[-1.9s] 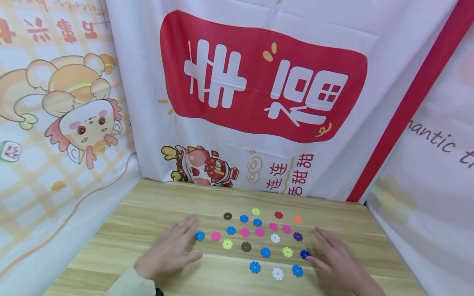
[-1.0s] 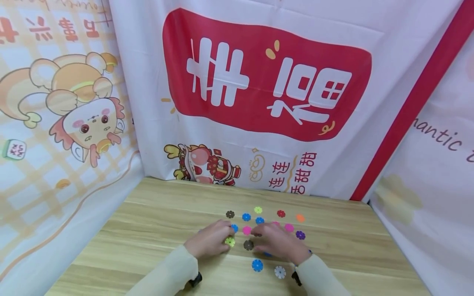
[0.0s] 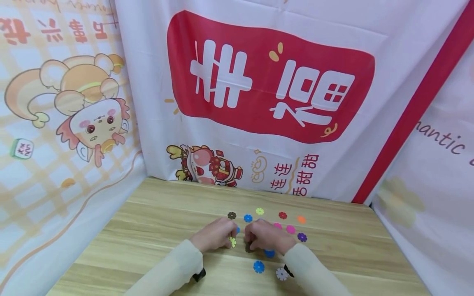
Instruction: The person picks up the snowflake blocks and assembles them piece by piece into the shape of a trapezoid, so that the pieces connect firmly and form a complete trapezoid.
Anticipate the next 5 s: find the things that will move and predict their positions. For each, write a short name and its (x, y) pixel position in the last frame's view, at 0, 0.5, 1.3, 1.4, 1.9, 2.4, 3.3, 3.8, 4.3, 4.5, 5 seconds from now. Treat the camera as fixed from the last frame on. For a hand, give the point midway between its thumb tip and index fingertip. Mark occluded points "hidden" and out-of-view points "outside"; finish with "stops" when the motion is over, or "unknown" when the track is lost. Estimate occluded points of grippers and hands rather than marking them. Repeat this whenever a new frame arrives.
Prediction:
yellow snowflake block: (233, 243) (232, 250) (242, 254) (242, 254) (244, 255) (243, 256) (233, 252) (233, 256) stops
brown snowflake block: (248, 247) (253, 249) (251, 247) (251, 248) (250, 249) (247, 250) (242, 254) stops
blue snowflake block: (258, 267) (258, 267) (258, 267) (258, 267) (258, 267) (258, 267) (258, 267) (259, 267) (257, 263) (257, 257) (254, 252)
left hand: (230, 243) (229, 247) (238, 250) (239, 250) (240, 250) (239, 253) (242, 254) (243, 258) stops
right hand: (245, 244) (250, 249) (250, 246) (249, 246) (248, 248) (246, 249) (254, 256) (253, 266) (254, 259) (253, 254) (251, 250)

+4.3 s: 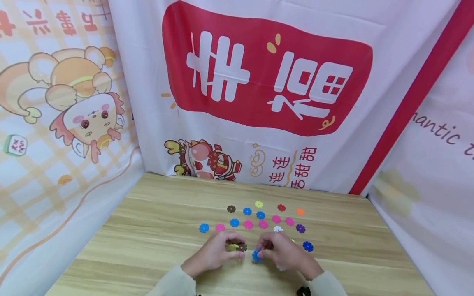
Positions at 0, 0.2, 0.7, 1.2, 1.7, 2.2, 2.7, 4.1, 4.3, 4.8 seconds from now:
yellow snowflake block: (234, 246) (234, 247) (235, 249) (235, 247) (234, 247) hidden hidden (217, 262) (221, 261) (226, 262)
brown snowflake block: (242, 247) (243, 247) (244, 248) (244, 246) (241, 246) hidden hidden (222, 256) (226, 256) (232, 255)
blue snowflake block: (257, 256) (256, 250) (253, 245) (250, 244) (248, 244) (243, 249) (231, 254) (230, 250) (234, 248) (239, 249)
blue snowflake block: (204, 228) (204, 228) (204, 228) (204, 228) (204, 228) (204, 228) (204, 228) (235, 230) (243, 233) (248, 240)
left hand: (242, 248) (243, 249) (245, 250) (245, 248) (245, 249) (242, 251) (227, 255) (227, 249) (232, 248) (236, 247)
right hand: (254, 252) (253, 247) (250, 243) (248, 243) (247, 244) (241, 251) (225, 237) (232, 230) (239, 233) (246, 241)

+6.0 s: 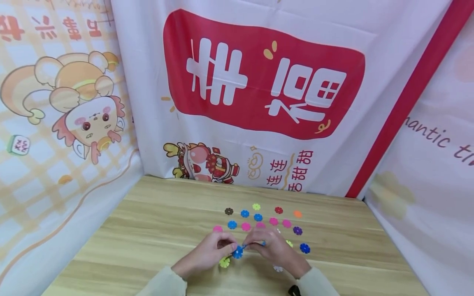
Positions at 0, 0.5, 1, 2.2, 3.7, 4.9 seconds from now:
blue snowflake block: (237, 253) (230, 254) (223, 256) (223, 251) hidden (234, 258)
blue snowflake block: (244, 246) (240, 253) (231, 256) (232, 251) (239, 243) (240, 253)
pink snowflake block: (218, 229) (218, 229) (218, 229) (236, 230) (244, 240) (248, 247)
left hand: (236, 248) (237, 255) (229, 258) (230, 253) (242, 244) (245, 246)
right hand: (241, 247) (235, 254) (222, 231) (234, 229) (242, 239) (271, 259)

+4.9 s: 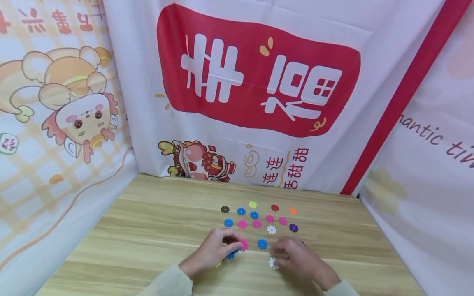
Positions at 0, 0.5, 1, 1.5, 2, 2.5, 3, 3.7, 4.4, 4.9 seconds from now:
yellow snowflake block: (218, 264) (218, 266) (218, 267) (219, 270) (219, 272) (216, 271) (216, 270) (212, 270) (211, 269) (216, 285)
blue snowflake block: (230, 256) (231, 257) (231, 259) (232, 261) (233, 261) (231, 261) (231, 260) (227, 263) (227, 263) (232, 276)
blue snowflake block: (236, 251) (237, 252) (237, 254) (238, 255) (239, 256) (238, 255) (238, 254) hidden hidden (240, 273)
pink snowflake block: (244, 245) (244, 247) (244, 249) (245, 250) (247, 251) (246, 251) (246, 250) (239, 246) (242, 256) (247, 268)
white snowflake block: (273, 263) (274, 262) (268, 248) (260, 243) (256, 243) (253, 245) (252, 244) (247, 245) (248, 249) (254, 264)
left hand: (241, 244) (241, 245) (242, 245) (243, 247) (244, 247) (243, 246) (243, 243) (247, 248) (246, 247) (246, 255)
right hand: (267, 257) (267, 262) (262, 247) (255, 242) (251, 245) (250, 244) (249, 243) (253, 241) (257, 245) (261, 247)

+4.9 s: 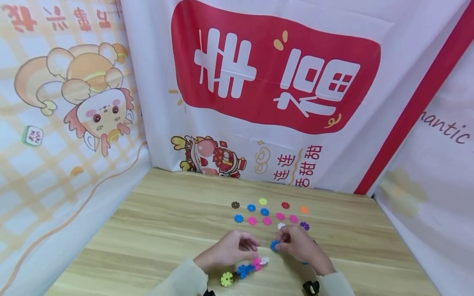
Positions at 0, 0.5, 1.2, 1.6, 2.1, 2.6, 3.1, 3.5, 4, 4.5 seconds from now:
yellow snowflake block: (227, 279) (227, 279) (239, 265) (238, 259) (228, 259) (230, 261) (241, 272) (244, 278) (248, 282) (248, 283)
brown snowflake block: (235, 275) (235, 275) (244, 259) hidden hidden hidden (246, 267) (249, 271) stops
blue snowflake block: (242, 271) (243, 275) (249, 254) (248, 252) (241, 253) (242, 254) (251, 259) (254, 263) stops
blue snowflake block: (250, 268) (251, 260) (253, 249) hidden hidden hidden (256, 251) (258, 255) (252, 253) (251, 253)
pink snowflake block: (257, 264) (258, 260) (259, 245) (261, 243) (258, 244) (256, 246) (263, 246) (264, 248) (253, 243) (252, 243)
white snowflake block: (264, 261) (264, 260) (264, 236) (265, 235) (260, 237) (263, 238) (269, 238) (262, 236) (254, 233) (254, 235)
blue snowflake block: (275, 246) (276, 244) (274, 227) (273, 229) (268, 232) (267, 234) (272, 232) (271, 232) (255, 226) (254, 227)
left hand: (256, 251) (262, 264) (262, 237) (262, 237) (261, 238) (260, 237) (264, 235) (267, 233) (252, 230) (251, 230)
right hand: (272, 244) (273, 244) (271, 227) (270, 229) (266, 233) (265, 234) (270, 230) (270, 228) (297, 254) (295, 249)

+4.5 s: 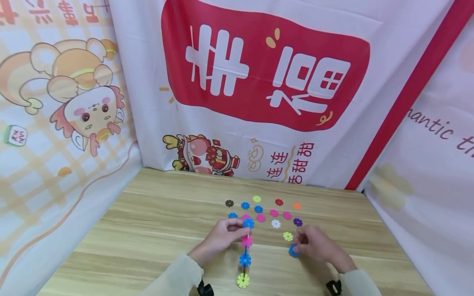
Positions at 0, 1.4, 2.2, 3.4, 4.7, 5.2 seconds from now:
yellow snowflake block: (243, 280) (229, 272) (215, 263) (240, 234) (237, 224) (238, 225)
brown snowflake block: (244, 271) (234, 263) (223, 259) (249, 233) (243, 227) (244, 228)
blue snowflake block: (245, 261) (240, 256) hidden (257, 234) (251, 233) (251, 232)
blue snowflake block: (246, 251) (245, 248) hidden (264, 234) (257, 236) (257, 236)
pink snowflake block: (247, 241) (250, 241) hidden (273, 235) (263, 241) (264, 240)
white snowflake block: (248, 233) (255, 236) (249, 233) (281, 234) (270, 243) (270, 243)
blue snowflake block: (249, 224) (260, 227) (255, 231) (290, 234) (276, 249) (276, 247)
blue snowflake block: (294, 251) (265, 220) (260, 226) (297, 234) (281, 251) (282, 250)
left hand: (246, 228) (256, 229) (257, 234) (236, 232) (234, 223) (235, 223)
right hand: (289, 245) (262, 218) (259, 226) (293, 234) (290, 233) (283, 237)

